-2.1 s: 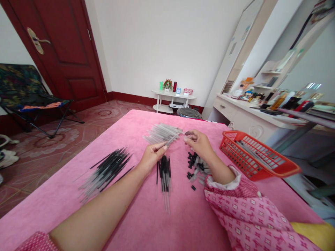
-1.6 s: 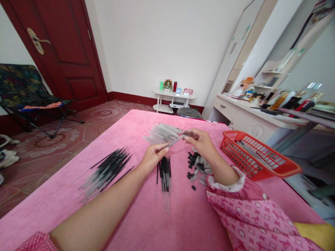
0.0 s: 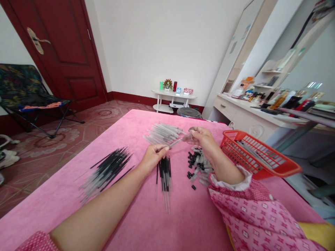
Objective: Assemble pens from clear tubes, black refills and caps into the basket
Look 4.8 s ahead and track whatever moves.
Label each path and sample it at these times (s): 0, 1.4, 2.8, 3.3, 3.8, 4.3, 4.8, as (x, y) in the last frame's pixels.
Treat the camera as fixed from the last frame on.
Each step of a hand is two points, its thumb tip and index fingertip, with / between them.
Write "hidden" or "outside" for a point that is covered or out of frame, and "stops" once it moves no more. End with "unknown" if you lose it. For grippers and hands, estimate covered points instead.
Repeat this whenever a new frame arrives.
clear pen tube: (174, 143) (174, 143) (171, 144) (196, 127) (253, 133) hidden hidden
translucent pen cap: (186, 136) (184, 138) (182, 139) (212, 122) (274, 135) hidden hidden
left hand: (171, 147)/(172, 150) (170, 146)/(172, 153) (170, 147)/(173, 148) (167, 145)/(171, 148) (166, 143)/(170, 148) (159, 139)/(164, 140) (152, 136)/(159, 138)
right hand: (190, 130)/(189, 132) (182, 137)/(182, 136) (176, 137)/(178, 142) (211, 118)/(210, 119) (270, 137)/(273, 136) (200, 137)/(200, 137) (160, 148)/(162, 146)

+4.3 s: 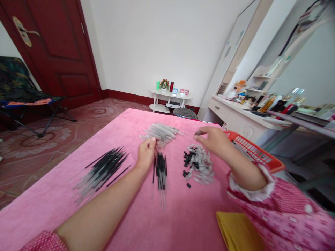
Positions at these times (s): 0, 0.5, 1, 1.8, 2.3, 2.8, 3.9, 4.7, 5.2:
clear pen tube: hidden hidden (156, 140) (141, 137) (142, 137) (139, 139) (146, 139) stops
black pen refill: hidden hidden (154, 176) (153, 188) (154, 189) (160, 140) (148, 139) (150, 139) (151, 139)
small black pen tip cap: hidden hidden hidden hidden hidden hidden hidden (179, 141) (169, 140)
left hand: (156, 138)/(160, 140) (149, 135)/(155, 138) (155, 137)/(156, 140) (149, 136)/(149, 137) (149, 136)/(150, 137) (146, 137)/(145, 136) (151, 138)/(150, 137) (155, 140)/(154, 139) (156, 140)/(156, 139)
right hand: (196, 137)/(195, 137) (156, 148)/(158, 146) (162, 144)/(163, 144) (155, 176)/(154, 181) (156, 177)/(155, 185) (163, 134)/(163, 130) (182, 143)/(179, 143) (181, 144)/(178, 145) (168, 140)/(169, 139)

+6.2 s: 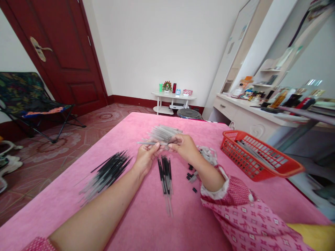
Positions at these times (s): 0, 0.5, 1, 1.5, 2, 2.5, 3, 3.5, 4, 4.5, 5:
small black pen tip cap: (167, 144) (167, 144) (166, 143) (166, 143) (166, 144) (166, 143) (166, 144) (160, 152) (156, 154) stops
right hand: (170, 146)/(169, 145) (169, 143)/(171, 149) (168, 143)/(170, 147) (168, 143)/(170, 150) (168, 144)/(170, 148) (167, 143)/(171, 151) (166, 143)/(172, 153) (168, 148)/(172, 153) (180, 156)/(179, 153) stops

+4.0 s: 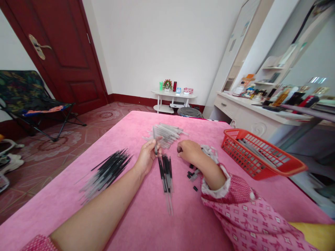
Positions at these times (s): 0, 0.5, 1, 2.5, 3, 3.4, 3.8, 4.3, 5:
clear pen tube: (155, 140) (156, 140) (157, 141) (161, 140) stops
left hand: (157, 140)/(162, 137) (158, 141)/(163, 139) (159, 141)/(164, 140) (162, 143)/(167, 142) stops

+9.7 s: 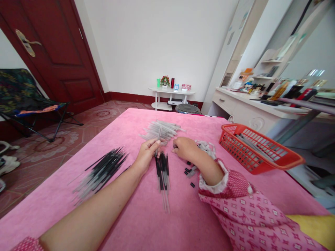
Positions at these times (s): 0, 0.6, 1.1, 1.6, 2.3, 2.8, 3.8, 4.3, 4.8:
clear pen tube: (159, 138) (153, 137) (150, 137) (155, 137) (163, 137) (169, 138) (167, 141) (165, 135) hidden
small black pen tip cap: (157, 152) (160, 149) (161, 146) (157, 151) hidden hidden hidden hidden hidden
translucent pen cap: hidden hidden hidden (202, 144) (183, 129) (180, 128) (179, 137) (177, 131) hidden
left hand: (161, 141)/(165, 142) (157, 139)/(159, 138) (156, 139)/(157, 138) (157, 139)/(160, 138) (161, 141)/(166, 143) (165, 144)/(168, 149) (162, 149)/(164, 144) (154, 136)/(161, 136) (151, 135)/(159, 135)
right hand: (174, 150)/(176, 147) (189, 142)/(188, 141) (185, 151)/(184, 149) (205, 145)/(203, 144) (185, 130)/(183, 127) (180, 127)/(182, 125) (176, 139)/(178, 139) (172, 128)/(175, 130) unknown

